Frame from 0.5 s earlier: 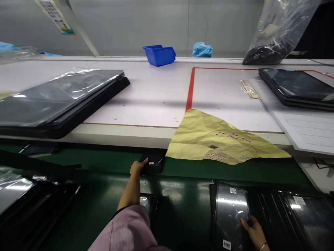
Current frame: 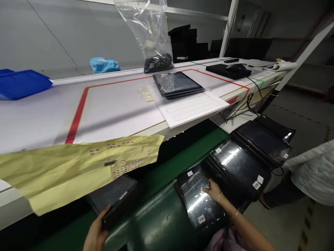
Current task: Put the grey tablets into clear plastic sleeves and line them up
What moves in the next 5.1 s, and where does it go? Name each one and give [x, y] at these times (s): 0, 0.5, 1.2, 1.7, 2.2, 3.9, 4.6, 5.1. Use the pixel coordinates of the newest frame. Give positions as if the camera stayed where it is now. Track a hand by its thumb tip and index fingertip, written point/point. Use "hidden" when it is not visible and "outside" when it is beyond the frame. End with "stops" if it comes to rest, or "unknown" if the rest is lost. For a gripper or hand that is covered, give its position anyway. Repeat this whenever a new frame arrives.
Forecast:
grey tablet in clear sleeve: [199, 198] [200, 200] [217, 238] outside [246, 237] [204, 201] [197, 216] [187, 237]
grey tablet in clear sleeve: [113, 195] [124, 215] outside outside outside [196, 205] [236, 250] [247, 236]
black foam pad: [181, 195] [199, 213] stops
black foam pad: [116, 208] [126, 236] outside stops
right hand: [202, 186]/[204, 185] [200, 195]/[195, 182] [225, 201]/[215, 180] [265, 216]/[252, 189] [265, 216]/[251, 187] [201, 199]/[199, 188] [246, 216]/[232, 191] [265, 221]/[247, 190]

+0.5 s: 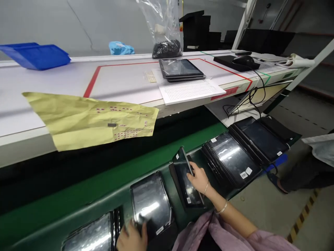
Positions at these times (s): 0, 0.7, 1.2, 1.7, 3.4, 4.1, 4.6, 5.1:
grey tablet in clear sleeve: [187, 178] [192, 200] [211, 211] [217, 204] [191, 181] [181, 188] [168, 198] hidden
grey tablet in clear sleeve: [120, 178] [141, 220] [141, 220] [141, 220] [184, 183] [202, 205] [215, 200] [182, 211]
black foam pad: [120, 192] outside stops
right hand: [188, 174]/[186, 164] [205, 175]/[201, 160] [235, 188]/[230, 168] [235, 189]/[230, 167] [189, 179]/[189, 170] [219, 186]/[213, 168] [234, 192]/[227, 170] [214, 213]/[206, 195]

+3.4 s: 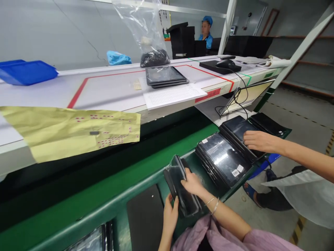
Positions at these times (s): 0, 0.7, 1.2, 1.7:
grey tablet in clear sleeve: [185, 185] [172, 193] [156, 203] hidden
grey tablet in clear sleeve: [177, 188] [184, 206] [199, 200] [166, 215]
left hand: [176, 196]/[172, 193] [154, 248]/[139, 221] unknown
right hand: [181, 183]/[182, 174] [203, 185]/[199, 169] [218, 190]/[212, 169] [196, 212]/[188, 195]

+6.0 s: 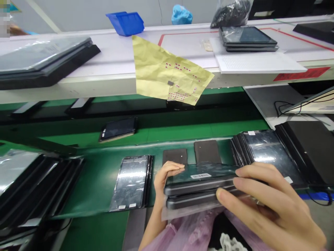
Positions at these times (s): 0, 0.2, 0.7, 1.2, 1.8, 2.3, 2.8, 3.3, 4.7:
grey tablet in clear sleeve: [209, 178] [201, 177] [178, 173] [176, 181] [189, 178] [181, 177] [185, 183] [186, 185] [173, 167]
grey tablet in clear sleeve: [206, 200] [199, 196] [182, 183] [182, 194] [199, 191] [191, 199] [193, 210] [188, 220] [209, 164]
right hand: [235, 192]/[217, 200] [226, 190]/[213, 196] [202, 112]/[206, 98] [186, 99]/[189, 97] [191, 102]/[192, 103] [200, 174]/[206, 189] [207, 184]/[209, 193] [209, 205]/[198, 196] [216, 156]/[218, 158]

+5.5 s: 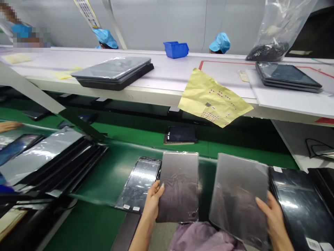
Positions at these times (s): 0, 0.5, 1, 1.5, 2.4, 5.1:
grey tablet in clear sleeve: [179, 187] [176, 197] [163, 187] [179, 196] [192, 191] outside
grey tablet in clear sleeve: [240, 199] [201, 140] [156, 73] stops
black foam pad: [239, 206] [202, 154] [157, 87] stops
left hand: [167, 185]/[166, 182] [176, 183]/[179, 183] [167, 199]/[171, 196] [169, 190]/[178, 192] [181, 189]/[180, 182] [210, 198]/[207, 195]

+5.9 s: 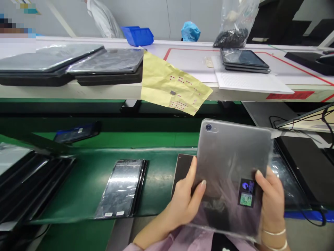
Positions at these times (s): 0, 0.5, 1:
sleeved grey tablet with coloured stickers: [232, 180] [246, 192] [202, 186]
right hand: [253, 172]/[252, 159] [281, 198]/[278, 174] [243, 198]/[240, 183]

